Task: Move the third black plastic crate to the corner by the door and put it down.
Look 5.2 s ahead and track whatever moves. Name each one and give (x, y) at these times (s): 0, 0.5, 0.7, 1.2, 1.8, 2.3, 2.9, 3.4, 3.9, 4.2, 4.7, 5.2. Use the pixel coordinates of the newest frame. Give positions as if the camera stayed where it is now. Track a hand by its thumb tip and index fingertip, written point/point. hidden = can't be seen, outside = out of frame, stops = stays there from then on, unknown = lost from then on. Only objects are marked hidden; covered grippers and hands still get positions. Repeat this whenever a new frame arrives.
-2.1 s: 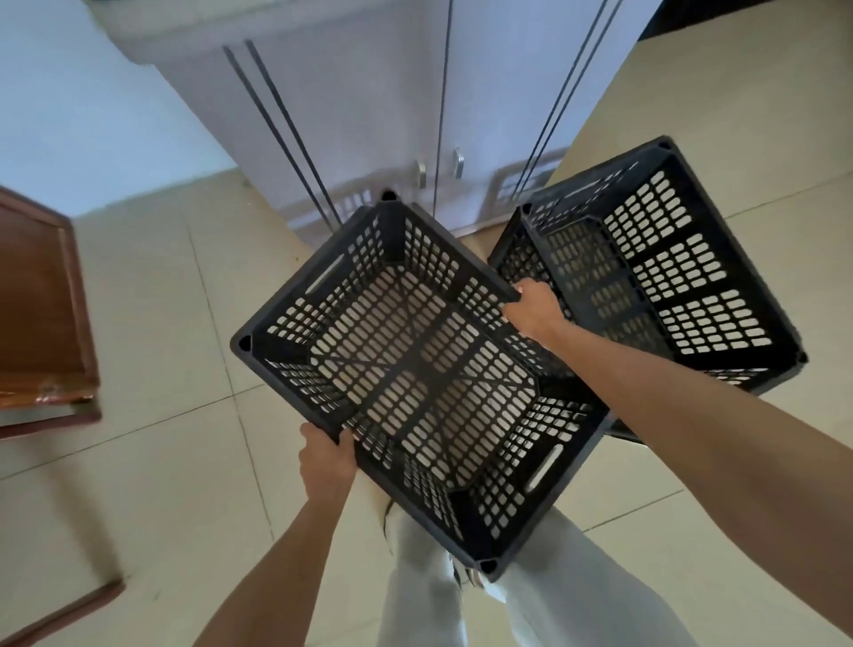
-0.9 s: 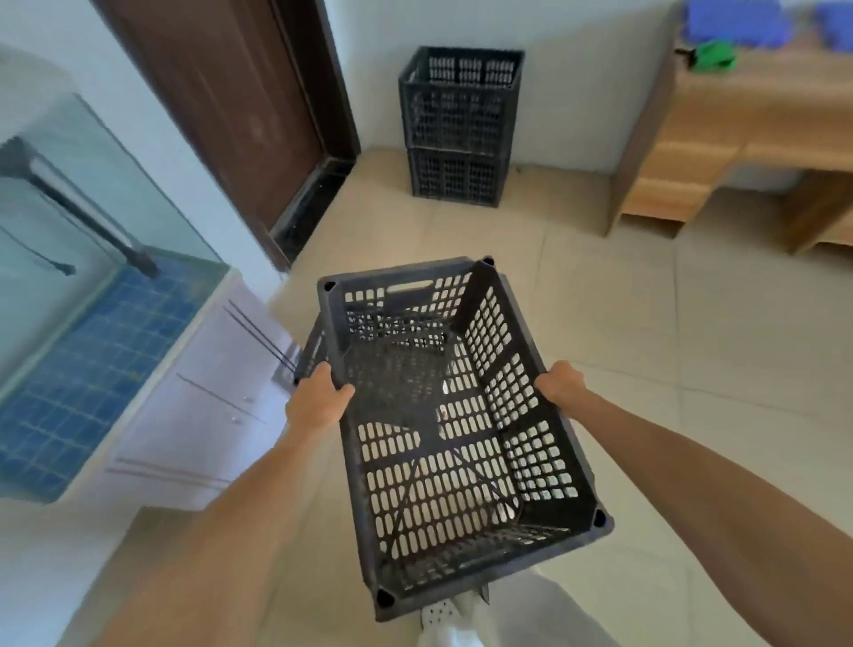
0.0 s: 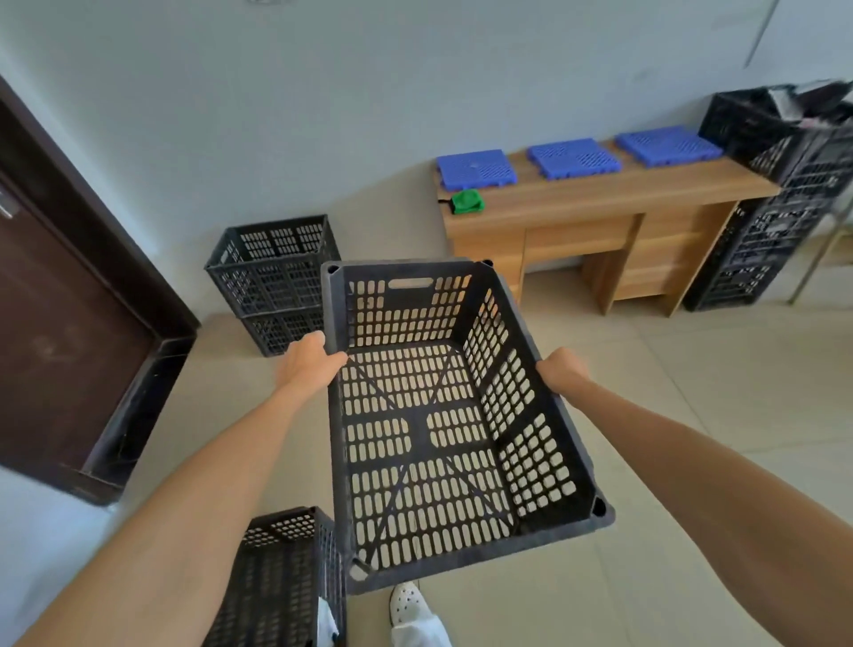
black plastic crate: (446, 416) (382, 318) (362, 301) (347, 246) (300, 211) (259, 203) (260, 195) (261, 195) (265, 197) (260, 196) stops
left hand: (339, 355)/(325, 358) (290, 273)/(277, 277) (276, 264)/(266, 268) (273, 214)/(264, 215) (236, 190)/(227, 192) (198, 190)/(189, 195) (206, 198)/(203, 203) (215, 199)/(213, 204) (219, 199)/(218, 207) (221, 196)/(217, 202) (294, 182)/(293, 188) (293, 183)/(291, 191)
right hand: (539, 364)/(540, 375) (439, 263)/(441, 274) (416, 248)/(419, 259) (387, 197)/(390, 206) (330, 176)/(331, 173) (285, 169)/(285, 162) (257, 157)/(257, 152) (251, 158)/(253, 154) (255, 158)/(260, 160) (263, 161)/(255, 159) (288, 175)/(286, 183) (290, 178)/(288, 185)

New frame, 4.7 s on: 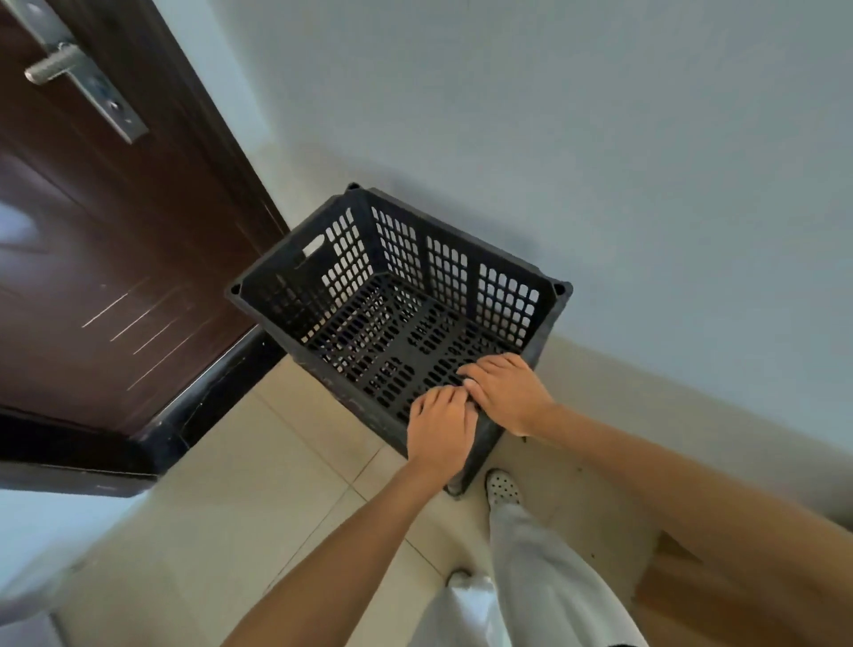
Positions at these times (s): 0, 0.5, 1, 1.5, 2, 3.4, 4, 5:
left hand: (469, 406)/(465, 398) (466, 403)/(459, 395) (359, 364)/(360, 353) (245, 281)/(237, 256) (302, 250)/(295, 226) (344, 333)/(358, 307) (347, 337)/(365, 320) (36, 512)/(53, 483)
right hand: (466, 380)/(460, 372) (468, 385)/(462, 376) (395, 349)/(377, 333) (250, 276)/(254, 248) (283, 222)/(285, 211) (347, 361)/(354, 364) (347, 360)/(359, 359) (95, 465)/(98, 465)

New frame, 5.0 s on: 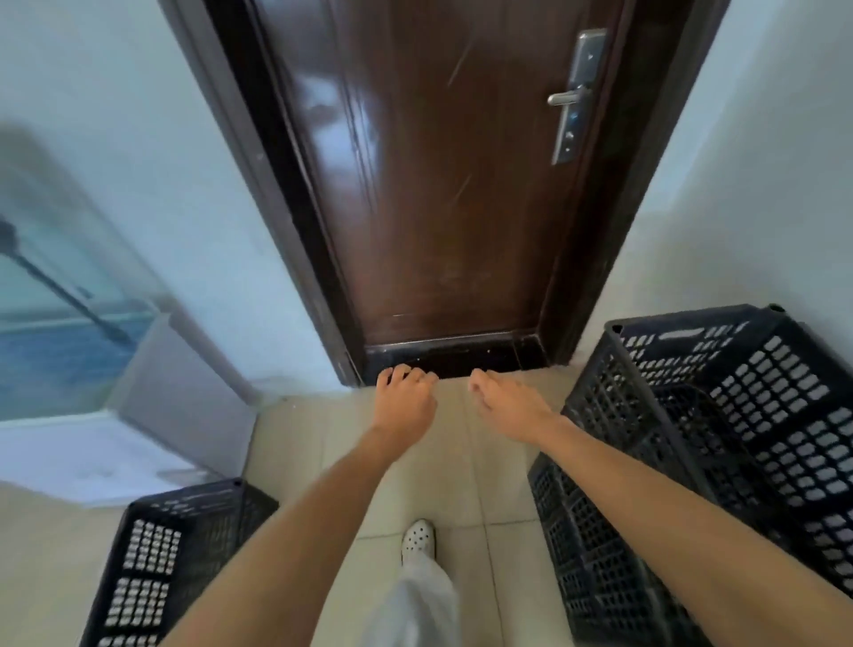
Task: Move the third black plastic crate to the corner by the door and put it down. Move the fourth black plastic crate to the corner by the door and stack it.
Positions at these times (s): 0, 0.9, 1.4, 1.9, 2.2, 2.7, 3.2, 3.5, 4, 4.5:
black plastic crate with white paper label: (173, 567) (173, 567) (173, 567) (173, 567) (173, 567) (173, 567) (170, 595) (175, 596) (129, 605) (62, 625)
left hand: (425, 393)/(435, 378) outside outside outside outside outside/(13, 612) (94, 631)/(96, 585) (91, 615)/(95, 599) (31, 594)/(39, 573) outside
right hand: (479, 392)/(478, 394) outside outside (25, 631)/(39, 625) (52, 635)/(67, 629) (117, 631)/(135, 622) (211, 610)/(229, 597) (220, 614)/(232, 597) (177, 631)/(198, 612) outside

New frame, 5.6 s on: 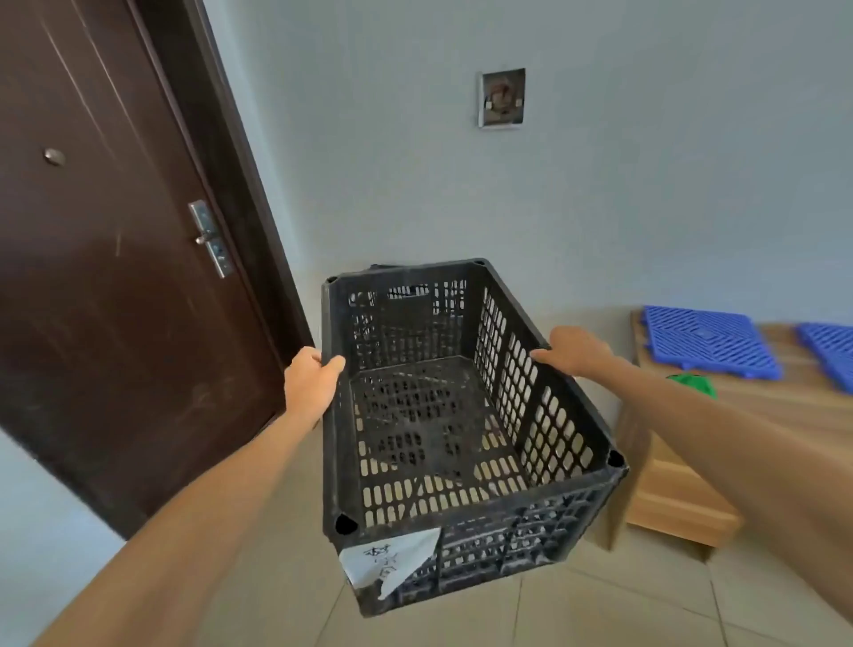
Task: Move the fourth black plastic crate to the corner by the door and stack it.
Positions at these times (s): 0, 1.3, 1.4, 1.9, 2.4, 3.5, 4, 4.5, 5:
black plastic crate with white paper label: (453, 427) (421, 258) (421, 254) (408, 253) (411, 253) (423, 252) (420, 252) stops
left hand: (339, 359)/(329, 367) (354, 223)/(350, 227) (354, 220)/(350, 225) (347, 220)/(344, 227) (354, 220)/(351, 223) (378, 224)/(375, 225) (378, 220)/(374, 226) (435, 207)/(431, 207) (441, 215)/(436, 213)
right hand: (531, 350)/(558, 360) (451, 202)/(469, 198) (446, 197)/(463, 193) (422, 194)/(433, 194) (418, 193)/(424, 194) (428, 195)/(433, 195) (427, 195)/(431, 194) (452, 207)/(436, 209) (451, 205)/(442, 216)

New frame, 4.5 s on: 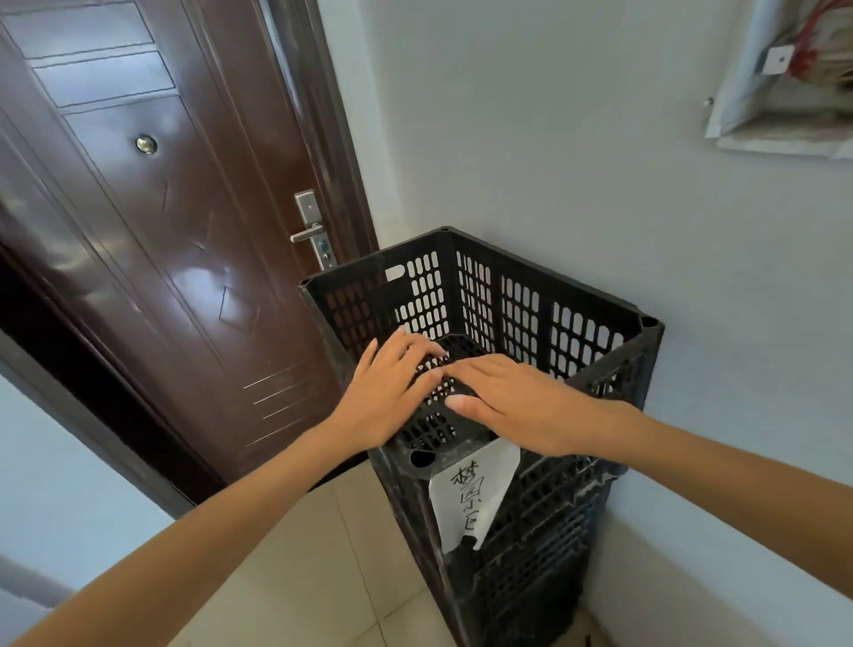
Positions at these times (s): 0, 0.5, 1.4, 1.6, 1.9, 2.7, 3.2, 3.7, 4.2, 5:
left hand: (436, 365)/(445, 351) (445, 389)/(459, 365) (324, 320)/(335, 290) (327, 289)/(341, 261) (332, 286)/(346, 261) (376, 274)/(380, 236) (385, 283)/(389, 227) (428, 268)/(447, 222) (508, 280)/(536, 251) (482, 282)/(513, 244)
right hand: (450, 397)/(443, 367) (469, 380)/(457, 385) (314, 358)/(328, 305) (312, 339)/(324, 286) (309, 342)/(322, 284) (400, 265)/(389, 222) (401, 274)/(399, 227) (488, 275)/(497, 236) (521, 280)/(541, 269) (505, 293)/(524, 242)

